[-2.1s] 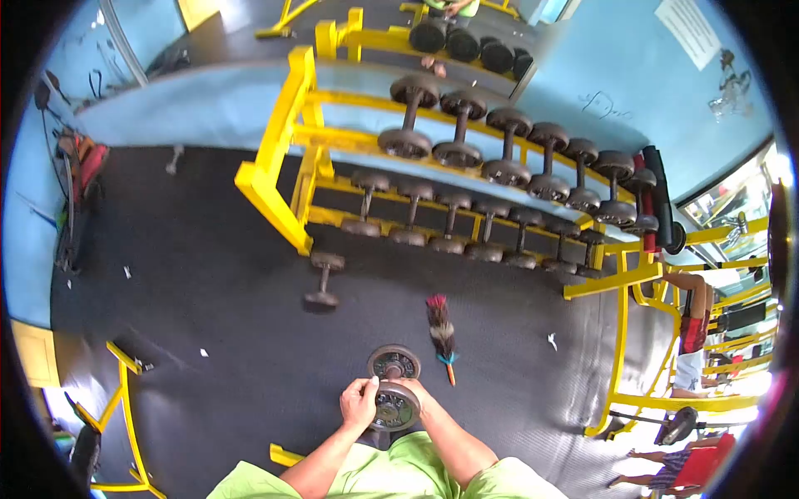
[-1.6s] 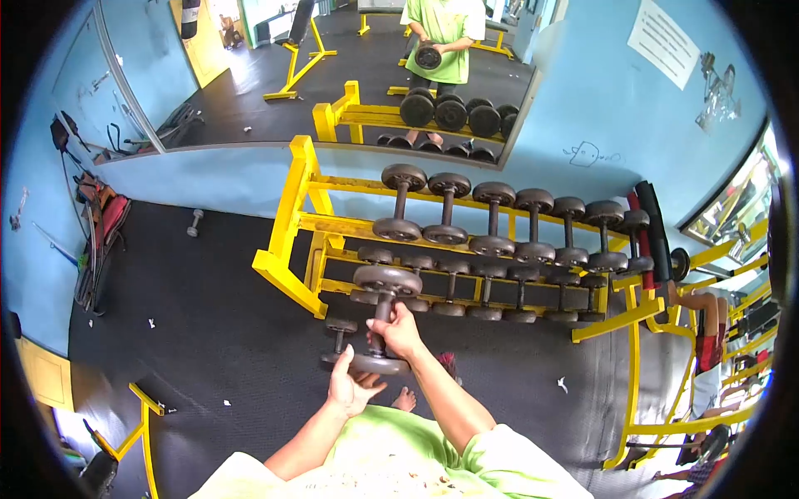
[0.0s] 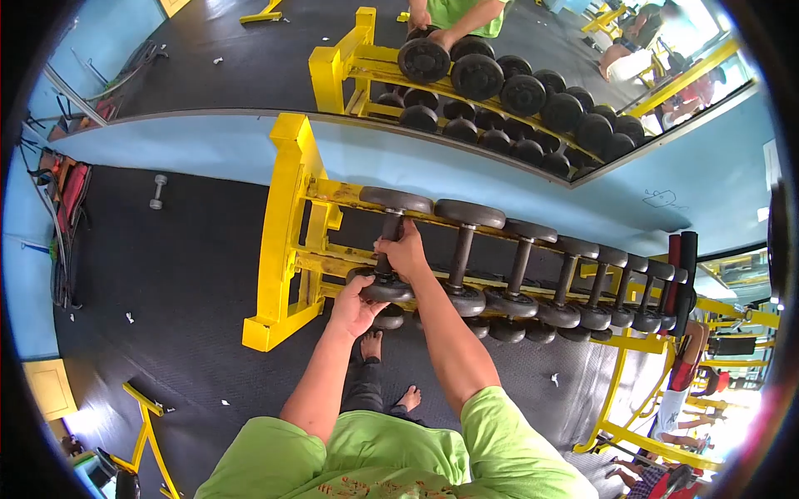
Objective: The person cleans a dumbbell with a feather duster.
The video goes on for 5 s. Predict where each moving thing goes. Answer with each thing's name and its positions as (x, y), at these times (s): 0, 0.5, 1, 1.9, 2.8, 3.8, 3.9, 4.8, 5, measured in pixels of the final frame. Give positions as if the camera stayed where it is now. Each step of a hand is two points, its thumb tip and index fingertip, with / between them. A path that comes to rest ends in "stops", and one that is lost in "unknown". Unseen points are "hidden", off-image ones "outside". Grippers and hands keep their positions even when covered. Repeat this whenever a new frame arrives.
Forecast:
left hand: (368, 277)/(375, 274) (374, 274)/(379, 276) (352, 269)/(354, 272) (370, 302)/(353, 288) (391, 331)/(398, 302) (397, 340)/(401, 309) (394, 328)/(406, 313) (355, 359)/(347, 350) (356, 357)/(342, 348)
right hand: (376, 243)/(388, 226) (379, 243)/(392, 226) (377, 243)/(391, 224) (415, 309)/(425, 290) (455, 423)/(460, 416) (432, 417)/(436, 413) (431, 415)/(435, 411) (421, 364)/(428, 356) (449, 386)/(459, 383)

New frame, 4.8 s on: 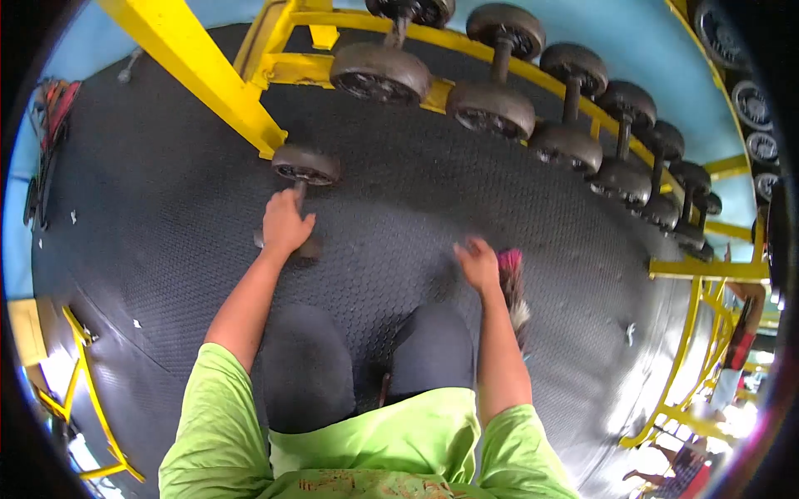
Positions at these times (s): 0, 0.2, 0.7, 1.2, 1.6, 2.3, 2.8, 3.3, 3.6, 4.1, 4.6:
small black dumbbell: (298, 200) (298, 200) (300, 205) (361, 224) (406, 220) (331, 231) (328, 232) (319, 235) (316, 242) (333, 222) (326, 233)
pink-tipped feather duster: (516, 303) (508, 300) (503, 268) (493, 274) (490, 296) (418, 238) (395, 250) (404, 258) (381, 264) (386, 314) (402, 301)
left hand: (310, 217)/(296, 194) (316, 217)/(290, 198) (285, 254)/(287, 225) (381, 256)/(373, 224) (389, 210)/(384, 198) (293, 209)/(311, 208) (283, 210)/(296, 211) (249, 198)/(269, 202) (299, 216)/(298, 204) (298, 224)/(287, 217) (291, 224)/(283, 213)
right hand: (456, 249)/(469, 239) (501, 319)/(518, 312) (499, 296)/(503, 281) (493, 305)/(496, 294) (478, 330)/(493, 315) (451, 269)/(441, 239) (439, 277)/(420, 243) (452, 275)/(433, 248) (426, 280)/(406, 255) (440, 326)/(423, 303) (436, 328)/(424, 304)

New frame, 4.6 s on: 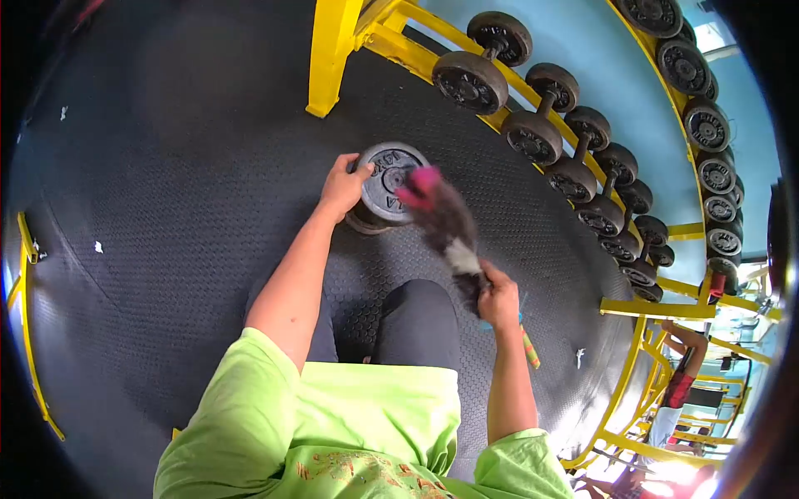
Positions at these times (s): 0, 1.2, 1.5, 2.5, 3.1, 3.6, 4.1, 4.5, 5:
small black dumbbell: (388, 187) (392, 186) (394, 190) (428, 211) (426, 212) (424, 212) (420, 212) (426, 220) (422, 243)
pink-tipped feather duster: (459, 253) (456, 262) (465, 266) (453, 275) (495, 283) (519, 272) (482, 277) (457, 298) (439, 284)
left hand: (370, 166)/(354, 157) (385, 158)/(371, 139) (382, 163)/(360, 164) (437, 174)/(416, 167) (417, 189)/(402, 171) (412, 187)/(401, 169) (413, 186)/(403, 166) (476, 196)/(452, 185) (439, 217)/(433, 210)
right hand: (478, 284)/(473, 261) (474, 293)/(468, 271) (484, 298)/(482, 277) (477, 287)/(466, 272) (517, 301)/(512, 289) (536, 288)/(528, 277) (499, 306)/(495, 291) (461, 319)/(458, 309) (450, 307)/(446, 297)

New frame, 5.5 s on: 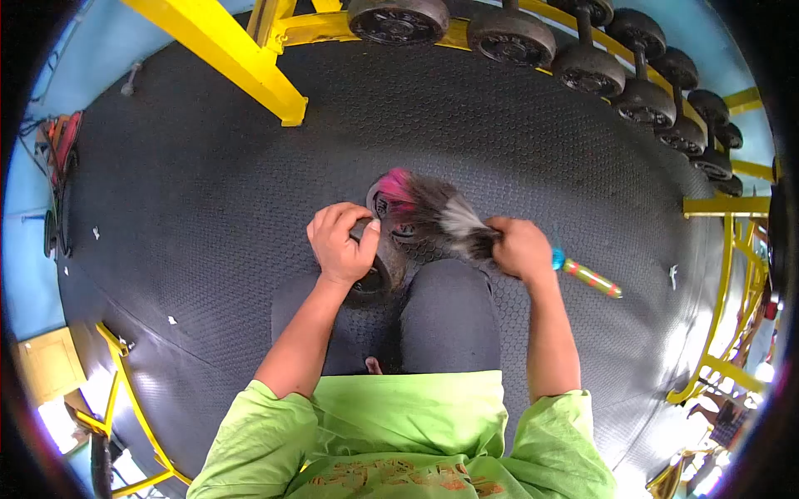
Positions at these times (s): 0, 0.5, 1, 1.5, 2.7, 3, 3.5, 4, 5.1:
small black dumbbell: (382, 240) (384, 234) (398, 225) (386, 242) (417, 208) (424, 194) (427, 191) (442, 202) (499, 233)
pink-tipped feather duster: (464, 226) (472, 246) (431, 249) (426, 221) (486, 252) (484, 252) (480, 257) (531, 219) (560, 234)
left hand: (372, 224)/(365, 217) (377, 215)/(369, 205) (380, 200)/(373, 195) (373, 246)/(367, 231) (453, 163)/(436, 159) (467, 151)/(444, 150) (421, 161)/(403, 144) (428, 196)/(409, 198) (479, 238)/(488, 212)
right hand: (497, 241)/(487, 225) (506, 271)/(495, 253) (456, 264)/(445, 251) (455, 232)/(444, 218) (513, 269)/(505, 255) (508, 274)/(499, 259) (498, 280)/(494, 269) (509, 257)/(518, 240) (533, 244)/(546, 238)

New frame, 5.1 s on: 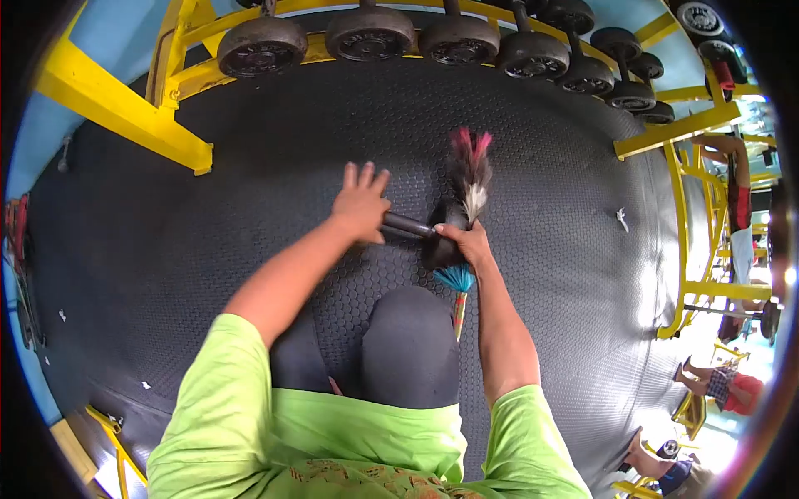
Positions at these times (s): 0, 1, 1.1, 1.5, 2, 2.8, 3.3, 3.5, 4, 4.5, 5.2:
small black dumbbell: (402, 226) (395, 222) (403, 216) (401, 218) (404, 218) (401, 217) (400, 224) (401, 235) (395, 246) (397, 253) (356, 285)
pink-tipped feather duster: (468, 210) (432, 209) (401, 253) (409, 258) (392, 257) (393, 255) (435, 291) (460, 303) (452, 264) (474, 265) (401, 220)
left hand: (380, 236)/(383, 208) (374, 221)/(363, 191) (372, 217)/(360, 190) (377, 210)/(358, 186) (377, 219)/(364, 189) (372, 214)/(362, 188) (376, 230)/(368, 203) (378, 248)/(374, 228) (377, 251)/(373, 230) (347, 262)/(376, 240) (319, 308)/(336, 287)
right hand: (439, 228)/(458, 218) (454, 237)/(453, 221) (434, 271)/(429, 253) (430, 298)/(425, 276) (415, 294)/(411, 273) (413, 290)/(408, 272) (453, 317)/(451, 301) (488, 321)/(485, 305) (475, 279)/(472, 276) (476, 304)/(494, 287) (391, 260)/(410, 233)

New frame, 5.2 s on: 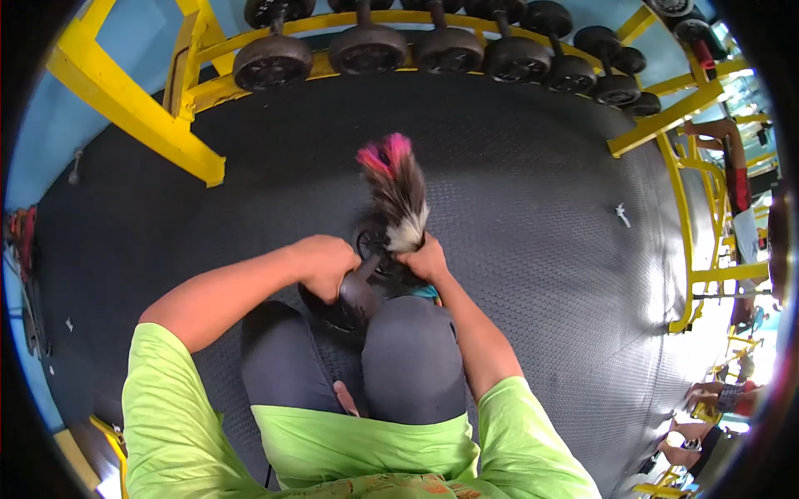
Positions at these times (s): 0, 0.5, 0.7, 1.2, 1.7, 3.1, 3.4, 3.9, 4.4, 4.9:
small black dumbbell: (363, 272) (337, 256) (341, 237) (366, 198) (371, 195) (359, 241) (363, 226) (356, 195) (351, 193) (350, 191)
pink-tipped feather duster: (404, 218) (405, 210) (413, 234) (386, 269) (430, 256) (473, 251) (434, 245) (444, 263) (381, 218) (383, 242)
left hand: (328, 294)/(344, 276) (337, 274)/(336, 237) (344, 217)/(338, 196) (357, 156)/(332, 160) (377, 149)/(354, 154) (363, 229)/(339, 218) (378, 180)/(346, 181) (354, 151)/(342, 167) (311, 153)/(327, 168) (257, 155)/(289, 167)
right hand: (396, 256)/(413, 231) (400, 238)/(420, 221) (433, 269)/(432, 246) (403, 277)/(393, 263) (448, 264)/(439, 253) (495, 264)/(486, 251) (456, 269)/(454, 255) (464, 281)/(458, 269) (422, 232)/(408, 213) (421, 250)/(405, 232)

